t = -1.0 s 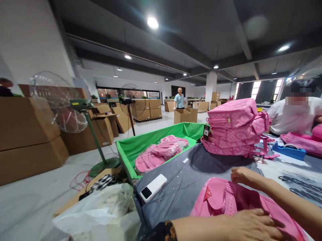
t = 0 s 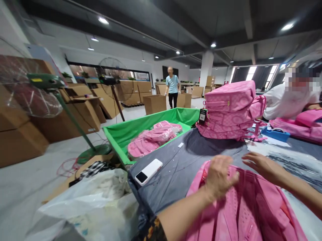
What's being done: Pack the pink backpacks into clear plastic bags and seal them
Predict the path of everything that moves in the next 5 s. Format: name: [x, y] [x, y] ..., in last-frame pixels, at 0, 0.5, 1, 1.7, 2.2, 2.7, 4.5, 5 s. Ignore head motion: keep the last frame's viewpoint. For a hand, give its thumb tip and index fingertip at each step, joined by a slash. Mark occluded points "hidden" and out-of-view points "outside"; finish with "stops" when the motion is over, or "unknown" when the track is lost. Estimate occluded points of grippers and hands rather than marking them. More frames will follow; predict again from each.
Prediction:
pink backpack: [241, 208] [239, 238] outside [238, 212] outside outside [243, 239] [242, 228]
clear plastic bag: [294, 174] [294, 174] [294, 174] [294, 174] [294, 174] [294, 174] [294, 174] outside
left hand: [240, 178]/[235, 166] [226, 205]/[225, 190] [234, 183]/[227, 174] [244, 204]/[239, 184] [240, 190]/[239, 179] outside outside/[255, 214] [259, 238]/[249, 203]
right hand: [239, 163]/[238, 163] [255, 217]/[256, 203] [236, 189]/[243, 180] [252, 181]/[251, 175] [252, 213]/[246, 196] outside [257, 228]/[250, 209] [315, 228]/outside

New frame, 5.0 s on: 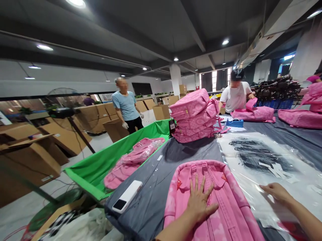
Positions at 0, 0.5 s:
clear plastic bag: [264, 167] [266, 175]
right hand: [257, 181]/[271, 190] [258, 161]/[264, 165]

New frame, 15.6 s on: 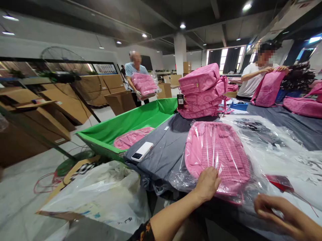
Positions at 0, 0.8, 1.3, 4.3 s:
left hand: [218, 178]/[217, 181] [219, 180]/[219, 181] [218, 180]/[218, 182] [196, 174]/[197, 170]
right hand: [257, 209]/[265, 211] [236, 181]/[227, 177] [232, 177]/[237, 178] [214, 192]/[224, 196]

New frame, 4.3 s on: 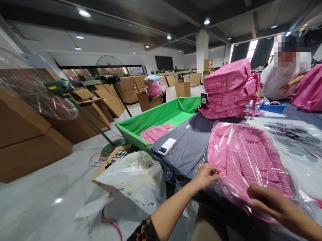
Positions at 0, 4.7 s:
pink backpack: [247, 164] [172, 136]
clear plastic bag: [247, 171] [173, 135]
pink backpack: [231, 90] [238, 173]
left hand: [221, 178]/[222, 174] outside/[234, 233]
right hand: [247, 202]/[257, 209] outside

